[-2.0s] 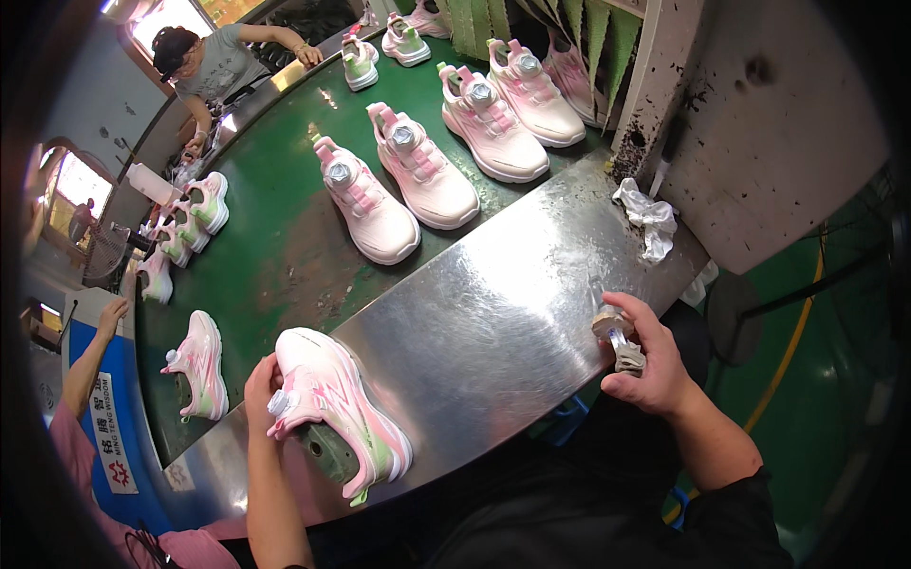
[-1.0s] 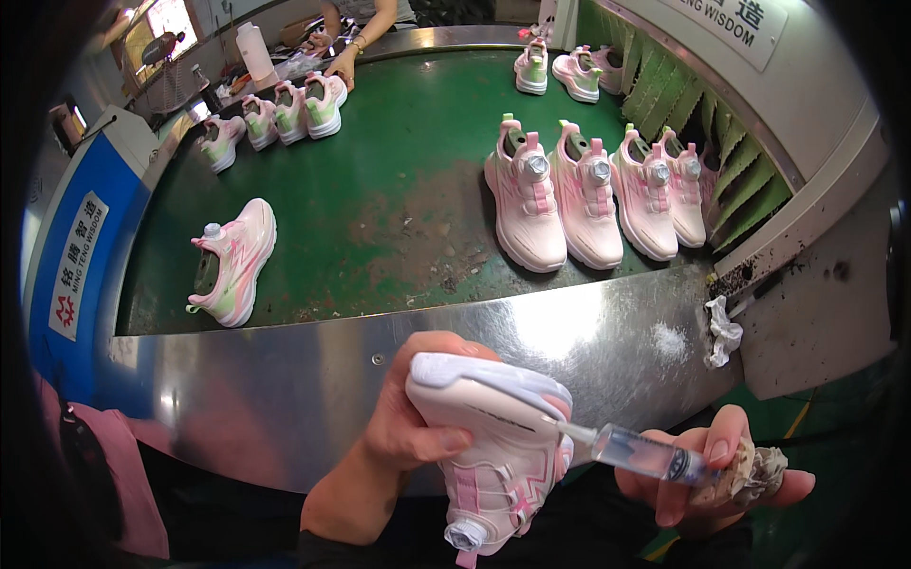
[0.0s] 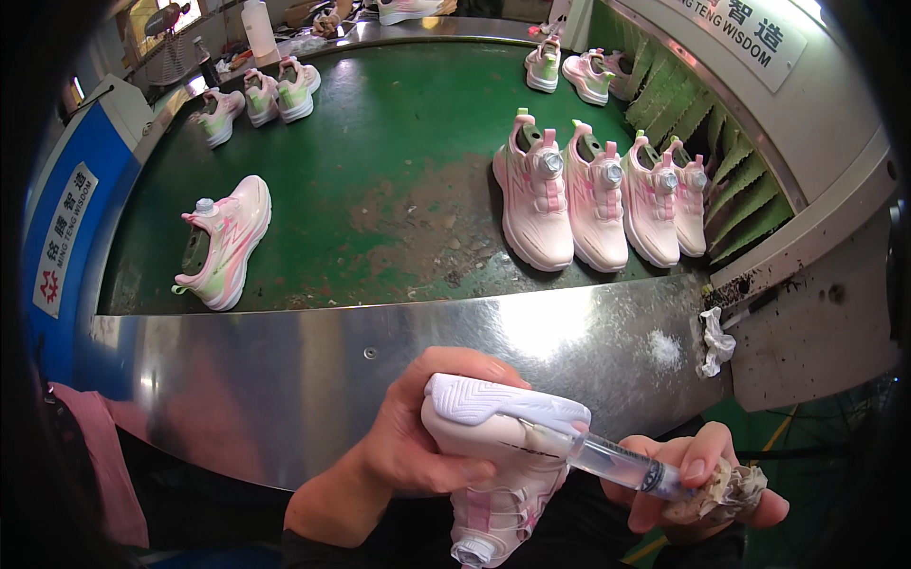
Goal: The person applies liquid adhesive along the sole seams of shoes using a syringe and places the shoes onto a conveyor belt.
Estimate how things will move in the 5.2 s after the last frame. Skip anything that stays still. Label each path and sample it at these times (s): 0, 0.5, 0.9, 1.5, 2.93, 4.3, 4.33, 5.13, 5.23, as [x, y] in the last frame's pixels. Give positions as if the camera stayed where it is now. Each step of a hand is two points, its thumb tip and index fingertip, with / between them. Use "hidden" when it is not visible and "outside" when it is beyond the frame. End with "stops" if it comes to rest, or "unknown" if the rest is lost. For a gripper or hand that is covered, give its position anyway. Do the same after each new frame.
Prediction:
clear glue syringe: [635, 471] [635, 461] [612, 453] [597, 474] [582, 483] [573, 524] [576, 527] [662, 558] [664, 556]
pink sneaker with dial: [501, 458] [501, 437] [488, 416] [465, 404] [422, 428] [459, 467] [461, 468] [541, 468] [543, 465]
left hand: [490, 472]/[508, 373] [470, 431]/[467, 319] [447, 388]/[480, 310] [370, 330]/[416, 309] [325, 458]/[320, 394] outside/[432, 514] outside/[438, 514] [569, 524]/[577, 465] [569, 523]/[580, 461]
right hand: [783, 497]/[698, 478] [751, 511]/[678, 469] [721, 516]/[653, 461] [696, 538]/[626, 492] [650, 552]/[597, 493] outside/[583, 529] outside/[581, 531] unknown

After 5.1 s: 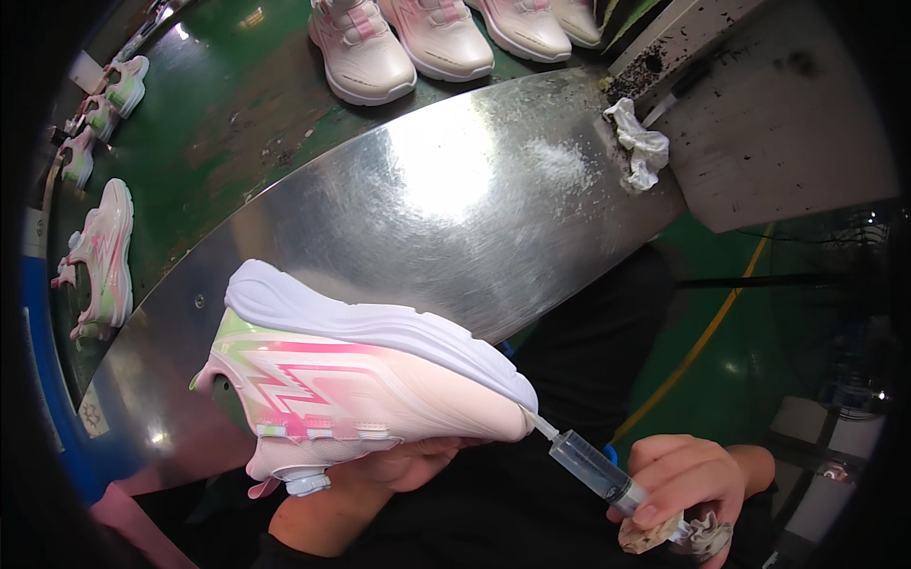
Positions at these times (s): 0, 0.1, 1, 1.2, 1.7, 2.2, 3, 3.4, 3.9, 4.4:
clear glue syringe: [612, 485] [617, 481] [567, 459] [565, 458] [559, 454] [552, 443] [552, 199] [546, 198] [545, 200] [562, 210]
pink sneaker with dial: [363, 377] [367, 373] [359, 331] [354, 326] [351, 324] [348, 313] [282, 193] [315, 53] stops
pink sneaker with dial: [105, 253] [105, 253] [105, 253] [105, 253] [105, 253] [105, 253] [105, 253] [105, 253] [123, 235] [232, 302]
left hand: [456, 444]/[457, 350] [457, 442]/[459, 344] [457, 389]/[476, 339] [456, 389]/[483, 337] [451, 385]/[489, 331] [444, 368]/[487, 324] [277, 296]/[295, 242] [149, 292]/[147, 272] [118, 258]/[90, 238] [258, 427]/[170, 365]
right hand: outside/[639, 526] outside/[638, 523] [542, 548]/[546, 501] [531, 541]/[538, 503] [522, 534]/[533, 499] [523, 527]/[529, 489] [508, 302]/[547, 205] [510, 294]/[546, 204] [505, 302]/[539, 213] [525, 317]/[558, 219]

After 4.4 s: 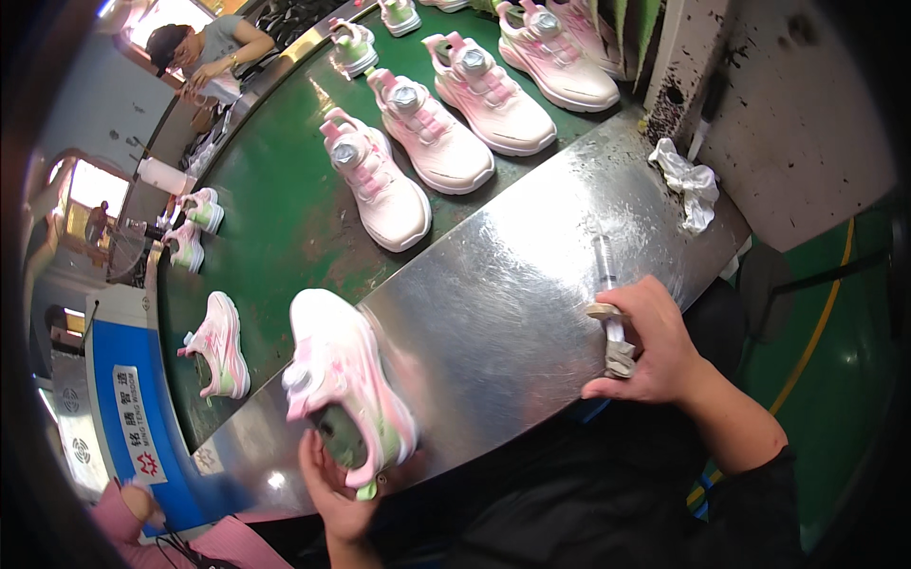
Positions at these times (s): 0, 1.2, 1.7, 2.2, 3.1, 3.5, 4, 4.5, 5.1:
clear glue syringe: [608, 289] [505, 436] [447, 478] [643, 280] [513, 473] [404, 505] [390, 504] [418, 477] [468, 447]
pink sneaker with dial: [349, 387] [380, 423] [353, 465] [373, 431] [349, 464] [341, 471] [335, 474] [329, 461] [344, 434]
left hand: [371, 477]/[298, 432] [348, 411]/[329, 334] [381, 476]/[337, 393] [346, 438]/[333, 350] [370, 469]/[326, 387] [384, 481]/[332, 404] [378, 486]/[331, 408] [357, 473]/[325, 387] [314, 433]/[318, 351]
right hand: [584, 389]/[604, 300] outside/[554, 463] outside/[453, 511] [635, 370]/[647, 268] unknown

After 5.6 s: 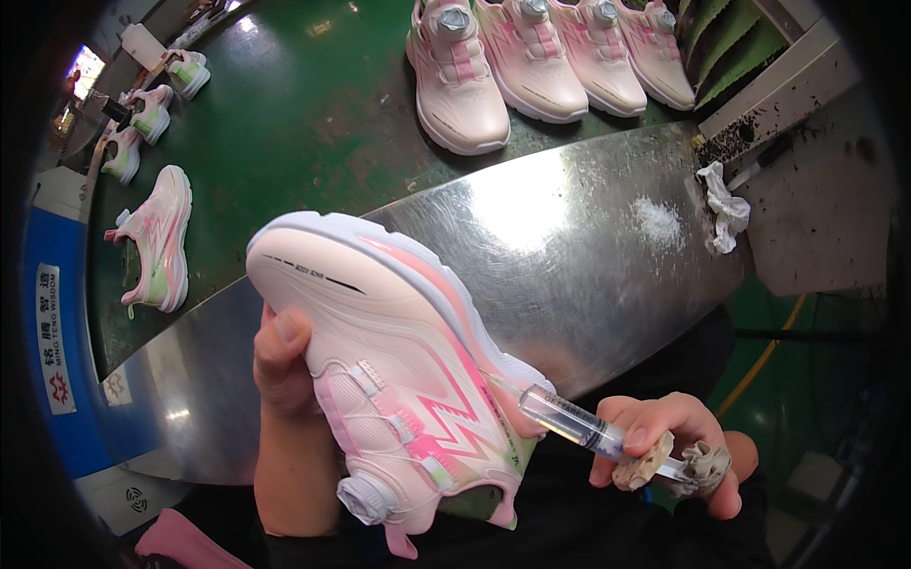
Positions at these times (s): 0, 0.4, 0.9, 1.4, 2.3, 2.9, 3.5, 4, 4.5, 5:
clear glue syringe: [584, 430] [597, 459] [610, 455] [610, 447] [580, 428] [572, 449] [572, 466] [621, 524] [694, 527] [703, 502]
pink sneaker with dial: [406, 377] [415, 373] [417, 361] [416, 371] [365, 406] [351, 429] [405, 435] [438, 428] [487, 421] [515, 405]
left hand: [294, 318]/[346, 246] [282, 295]/[348, 249] [287, 270]/[340, 252] [286, 260]/[343, 239] [325, 484]/[286, 416] [325, 506]/[274, 459] [412, 547]/[414, 488] [493, 537]/[497, 460] [555, 485]/[567, 416] [593, 470]/[601, 378]
right hand: [746, 506]/[637, 438] [731, 526]/[637, 476] [734, 508]/[648, 470] [730, 495]/[651, 456] [660, 520]/[601, 444] [640, 544]/[592, 465] outside/[604, 485] outside/[648, 543] unknown

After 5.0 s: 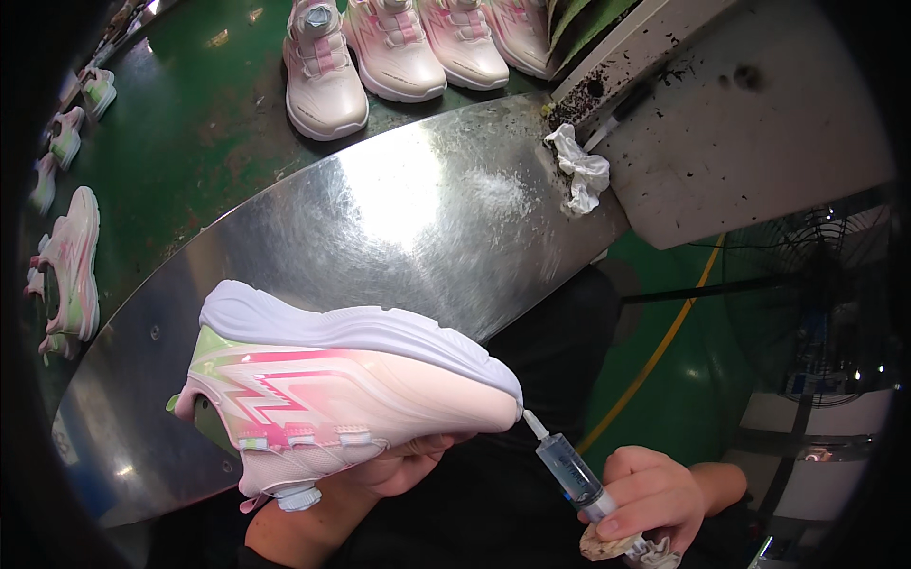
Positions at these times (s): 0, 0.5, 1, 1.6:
clear glue syringe: [581, 484] [544, 475] [536, 467] [556, 327]
pink sneaker with dial: [342, 384] [344, 359] [339, 336] [299, 403]
left hand: [443, 452]/[435, 352] [438, 410]/[448, 357] [433, 398]/[472, 359] [333, 529]/[356, 443]
right hand: outside/[605, 537] outside/[539, 518] [507, 549]/[514, 510] [512, 458]/[547, 360]

